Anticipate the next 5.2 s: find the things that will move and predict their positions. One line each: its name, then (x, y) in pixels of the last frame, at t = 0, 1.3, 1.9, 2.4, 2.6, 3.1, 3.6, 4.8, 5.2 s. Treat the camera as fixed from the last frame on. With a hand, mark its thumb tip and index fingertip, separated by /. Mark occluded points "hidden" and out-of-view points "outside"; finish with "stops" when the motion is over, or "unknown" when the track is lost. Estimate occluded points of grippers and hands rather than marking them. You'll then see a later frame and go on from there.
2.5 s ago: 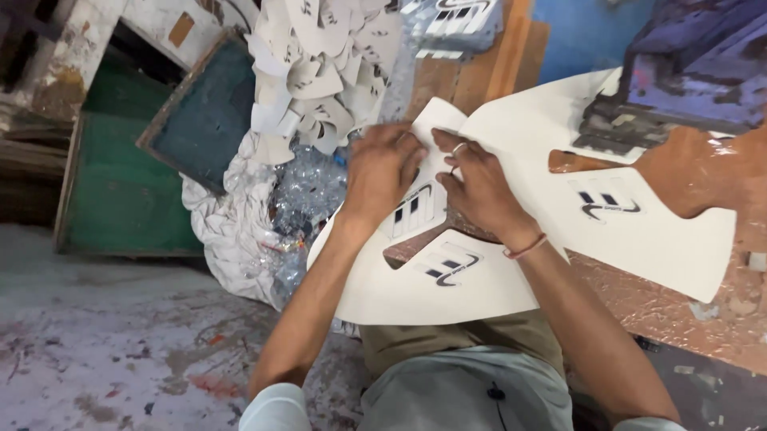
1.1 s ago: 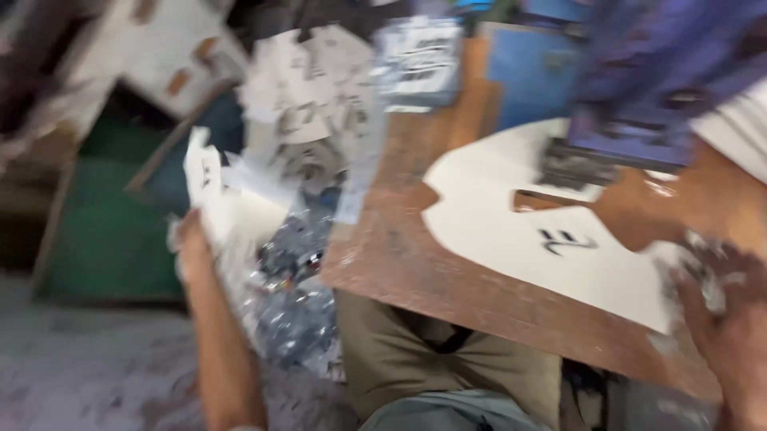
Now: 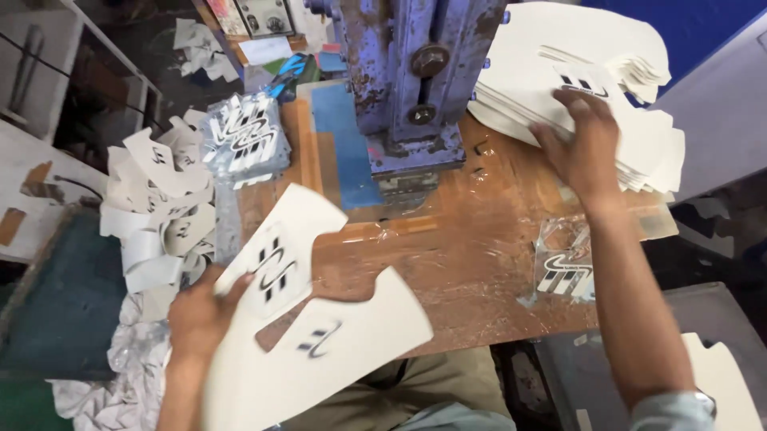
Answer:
white shoe upper with logo: (249, 371) (199, 381) (199, 381) (199, 381) (199, 381) (199, 381) (199, 381) (233, 406) (286, 372)
white shoe upper with logo: (527, 54) (345, 242) (327, 216) (316, 227) (307, 223) (312, 228) (313, 226) (242, 245) (242, 245)
clear logo transfer film: (566, 273) (566, 273) (565, 259) (383, 259) (379, 235) (398, 200) (395, 202) hidden hidden
clear logo transfer film: (273, 269) (242, 286) (242, 286) (242, 286) (242, 286) (242, 286) (242, 286) (241, 313) (310, 272)
left hand: (250, 280)/(225, 277) (376, 224)/(339, 174) (379, 238)/(361, 203) (388, 263)/(370, 211) (383, 256)/(367, 211) (388, 250)/(359, 204) (387, 247)/(362, 204) (219, 309)/(194, 291) (296, 258)/(281, 243)
right hand: (539, 125)/(558, 107) (434, 208)/(450, 168) (566, 267)/(585, 267) (419, 245)/(408, 233) (412, 214)/(403, 205) (431, 192)/(431, 179) (428, 194)/(427, 177) (446, 286)/(443, 270) (337, 254)/(314, 222)

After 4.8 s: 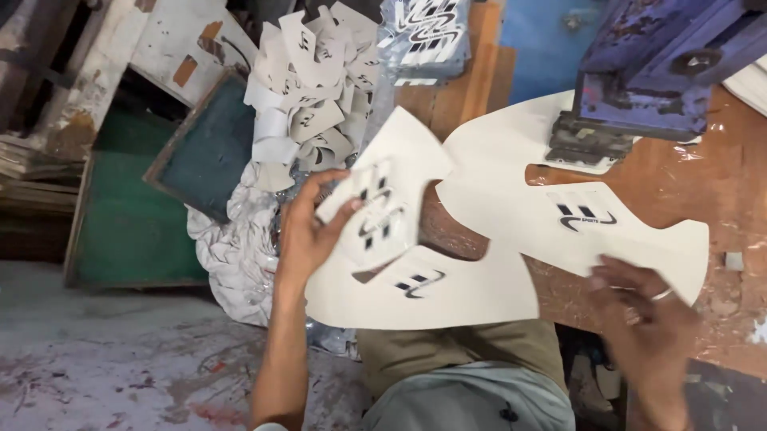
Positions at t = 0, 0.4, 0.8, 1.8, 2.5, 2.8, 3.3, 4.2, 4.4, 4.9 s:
white shoe upper with logo: (342, 291) (392, 284) (392, 268) (261, 232) hidden hidden hidden hidden hidden hidden
white shoe upper with logo: (491, 174) (491, 174) (491, 174) (491, 174) (491, 171) (444, 238) (334, 261) (318, 256) stops
white shoe upper with logo: outside outside outside outside outside outside outside (483, 224) (484, 175) (489, 156)
clear logo transfer film: hidden hidden hidden hidden hidden (487, 169) (386, 201) (377, 197) stops
clear logo transfer film: (379, 215) (450, 203) (432, 269) (745, 272) (745, 290) outside outside stops
left hand: (361, 204)/(346, 177) (441, 183)/(433, 162) (406, 289)/(402, 285) (224, 214)/(220, 204) (550, 113)/(531, 92) (466, 155)/(451, 133) (409, 215)/(386, 171) (530, 235)/(514, 152) (535, 169)/(523, 102) (538, 192)/(531, 146)
right hand: (601, 282)/(606, 263) (488, 196)/(481, 154) (494, 197)/(487, 162) (750, 254)/outside (715, 296)/(721, 293) (753, 271)/outside outside (619, 241)/(663, 200) (618, 177)/(664, 141) (691, 269)/(737, 259)

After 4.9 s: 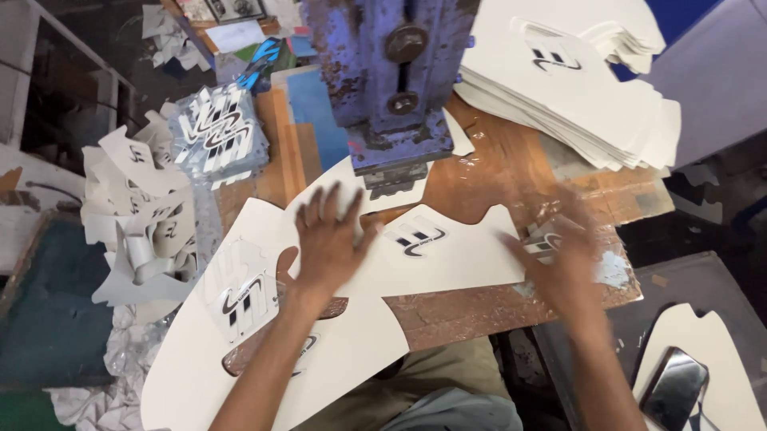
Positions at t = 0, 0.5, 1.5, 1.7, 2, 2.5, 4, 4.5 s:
white shoe upper with logo: (201, 381) (201, 381) (201, 381) (201, 381) (201, 381) (201, 381) (273, 356) (273, 356)
white shoe upper with logo: (330, 215) (319, 219) (320, 216) (321, 218) (318, 215) (320, 215) (337, 180) (337, 180)
clear logo transfer film: (242, 297) (242, 297) (242, 297) (242, 297) (242, 297) (242, 297) (310, 272) (493, 370)
clear logo transfer film: (545, 245) (500, 244) (399, 192) (395, 195) (391, 193) (390, 195) hidden hidden
left hand: (380, 231)/(358, 195) (382, 253)/(363, 208) (372, 244)/(362, 210) (373, 243)/(353, 204) (373, 241)/(357, 202) (373, 243)/(360, 202) (289, 242)/(299, 231) (303, 315)/(255, 258)
right hand: (508, 244)/(531, 223) (539, 245)/(529, 232) (430, 175)/(429, 166) (427, 182)/(432, 172) (426, 183)/(427, 172) (423, 184)/(424, 172) (327, 265)/(338, 259) (487, 358)/(475, 359)

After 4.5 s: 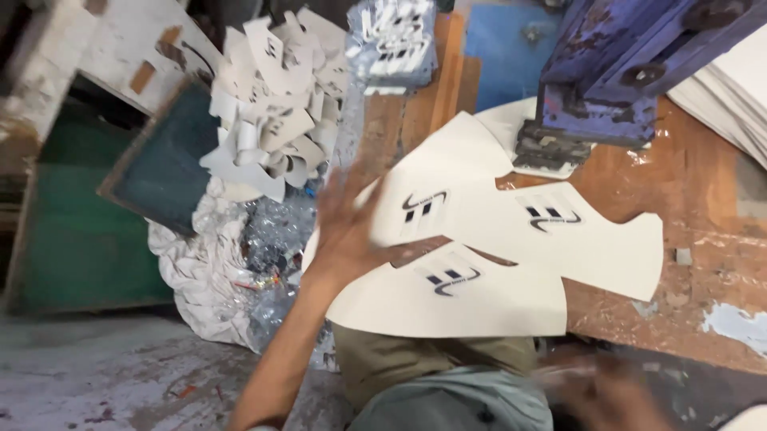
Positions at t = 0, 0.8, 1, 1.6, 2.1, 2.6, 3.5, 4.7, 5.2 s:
white shoe upper with logo: (501, 129) (501, 129) (501, 129) (455, 190) (329, 275) (298, 256) stops
white shoe upper with logo: outside outside outside outside outside (528, 220) (471, 189) (455, 169) (462, 158)
clear logo transfer film: hidden (397, 40) (421, 105) (740, 305) outside outside outside (536, 173) (541, 165)
left hand: (409, 249)/(386, 179) (404, 94)/(393, 47) (405, 159)/(418, 133) (513, 131)/(494, 110) (346, 194)/(323, 187) (464, 176)/(467, 139) (510, 176)/(502, 106) (501, 211)/(492, 155) (506, 207)/(501, 155)
right hand: (563, 368)/(548, 362) (590, 293)/(598, 282) (587, 293)/(595, 279) outside outside (580, 328)/(566, 303) (607, 173)/(636, 151) (568, 168)/(572, 164) (571, 172)/(579, 156)

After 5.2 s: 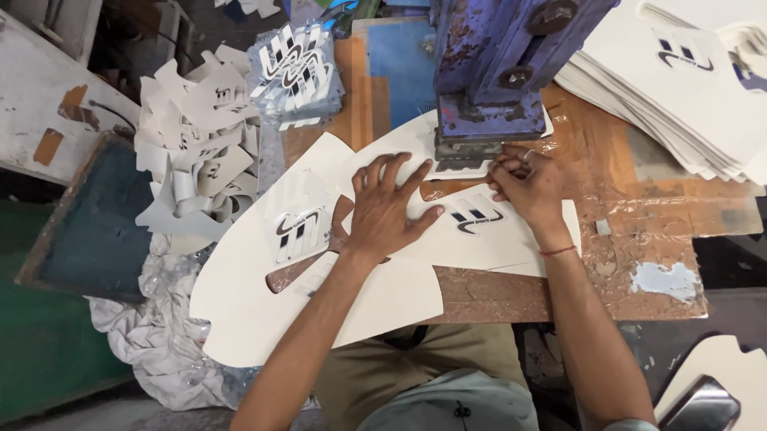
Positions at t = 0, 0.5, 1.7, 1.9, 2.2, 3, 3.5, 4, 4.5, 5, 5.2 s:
white shoe upper with logo: (243, 299) (243, 299) (313, 305) (317, 294) (315, 293) (198, 110) hidden hidden hidden hidden hidden
white shoe upper with logo: (389, 174) (388, 175) (422, 136) (422, 136) (422, 136) (422, 136) (422, 136) (422, 136) (380, 197) (334, 279) (276, 311)
white shoe upper with logo: (621, 18) (621, 18) (621, 18) (621, 18) (621, 18) (621, 18) (621, 18) (621, 18) (621, 18) (656, 2) (641, 14)
clear logo transfer film: (298, 232) (298, 232) (374, 231) (387, 262) (547, 347) hidden hidden hidden hidden hidden hidden
clear logo transfer film: (461, 168) (463, 169) hidden hidden hidden hidden hidden hidden hidden (372, 190) (312, 222)
clear logo transfer film: hidden hidden hidden hidden hidden (303, 82) (393, 234) (415, 265) (634, 238) (663, 250) (663, 250)
left hand: (441, 211)/(426, 164) (441, 211)/(429, 164) (365, 200)/(351, 167) (360, 190)/(372, 185) (369, 208)/(369, 183) (289, 138)/(245, 103) (373, 283)/(387, 263) (203, 148)/(201, 132) (385, 150)/(365, 119) (343, 205)/(319, 196) (284, 239)/(244, 217)
right hand: (495, 166)/(498, 150) (494, 165)/(497, 152) (374, 200)/(376, 187) (404, 261)/(407, 258) (582, 348)/(567, 340) (534, 296)/(538, 275) (494, 283)/(489, 261) (450, 286)/(453, 256) (672, 257)/(683, 247) (636, 91)/(658, 63) (656, 73)/(661, 73)

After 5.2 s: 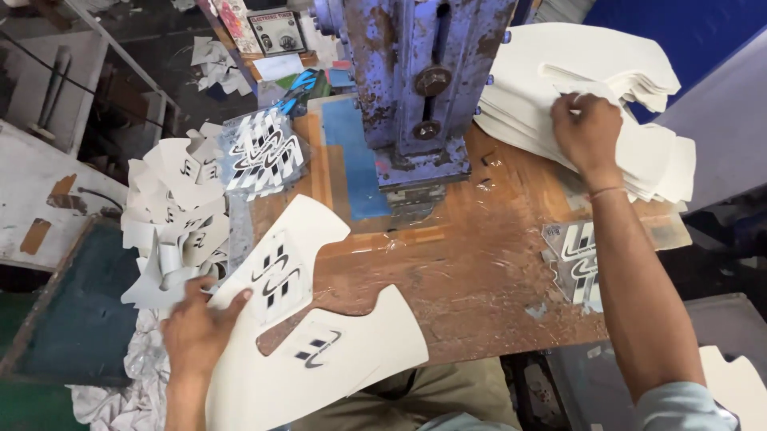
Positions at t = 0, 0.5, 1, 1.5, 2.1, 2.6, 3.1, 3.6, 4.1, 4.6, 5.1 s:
white shoe upper with logo: (246, 369) (215, 363) (215, 363) (215, 363) (215, 363) (215, 363) (215, 363) (215, 363) (215, 363) (220, 363) (290, 417)
white shoe upper with logo: (525, 66) (357, 309) (365, 251) (356, 249) (348, 230) (337, 235) (333, 235) (334, 225) (337, 225) (345, 239) (345, 239)
clear logo transfer film: (276, 275) (260, 275) (260, 275) (260, 275) (260, 275) (260, 275) (260, 275) (260, 275) (260, 275) (254, 279) (303, 314)
clear logo transfer film: (580, 263) (580, 263) (580, 263) (580, 263) (596, 258) (529, 243) (402, 214) (399, 208) (400, 209) hidden hidden
clear logo transfer film: hidden hidden hidden hidden hidden (560, 255) (574, 241) stops
left hand: (249, 296)/(209, 280) (328, 243)/(345, 221) (388, 232)/(370, 193) (394, 227)/(366, 175) (394, 262)/(384, 223) (395, 261)/(384, 221) (393, 257)/(366, 212) (392, 250)/(372, 209) (392, 250)/(373, 209) (328, 241)/(306, 210) (275, 306)/(252, 288)
right hand: (555, 108)/(560, 107) (456, 365)/(439, 351) (455, 247)/(471, 203) (460, 207)/(475, 179) (633, 271)/(637, 267) (573, 260)/(572, 259) (437, 202)/(437, 193) (435, 200)/(439, 186) (434, 200)/(435, 187) (444, 224)/(450, 205) (420, 318)/(420, 306)

